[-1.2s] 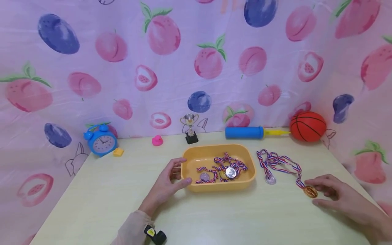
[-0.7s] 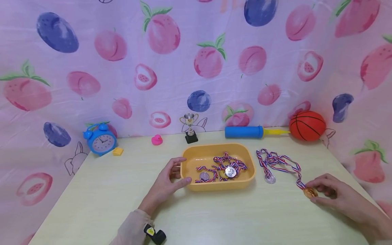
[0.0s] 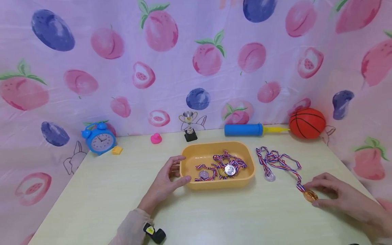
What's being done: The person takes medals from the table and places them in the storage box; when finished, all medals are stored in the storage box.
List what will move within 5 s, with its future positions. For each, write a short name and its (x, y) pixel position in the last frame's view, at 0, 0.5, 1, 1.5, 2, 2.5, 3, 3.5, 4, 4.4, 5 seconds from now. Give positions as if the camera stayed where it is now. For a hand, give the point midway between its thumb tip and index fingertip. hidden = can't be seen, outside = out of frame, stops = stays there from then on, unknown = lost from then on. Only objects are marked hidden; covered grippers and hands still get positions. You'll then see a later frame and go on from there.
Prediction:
bronze medal with striped ribbon: (311, 196) (313, 186) (310, 158) (304, 120) (283, 94) (264, 66) (261, 52) (238, 55) (216, 91) (211, 120) (207, 164)
right hand: (299, 189) (301, 180) (300, 156) (293, 122) (274, 97) (258, 71) (255, 59) (233, 63) (214, 94) (208, 122) (225, 134)

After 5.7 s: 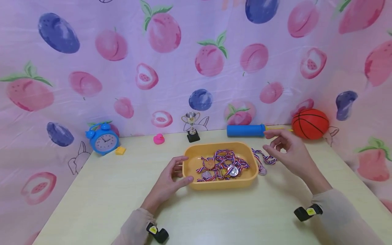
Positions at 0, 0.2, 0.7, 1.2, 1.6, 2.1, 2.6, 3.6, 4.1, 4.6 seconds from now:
silver medal with striped ribbon: (262, 171) (262, 171) (262, 171) (264, 173) (265, 172) (264, 166) (267, 147) (241, 102) (226, 118) (226, 139)
right hand: (258, 139) (259, 145) (257, 156) (255, 166) (255, 168) (257, 163) (262, 145) (237, 105) (224, 120) (222, 139)

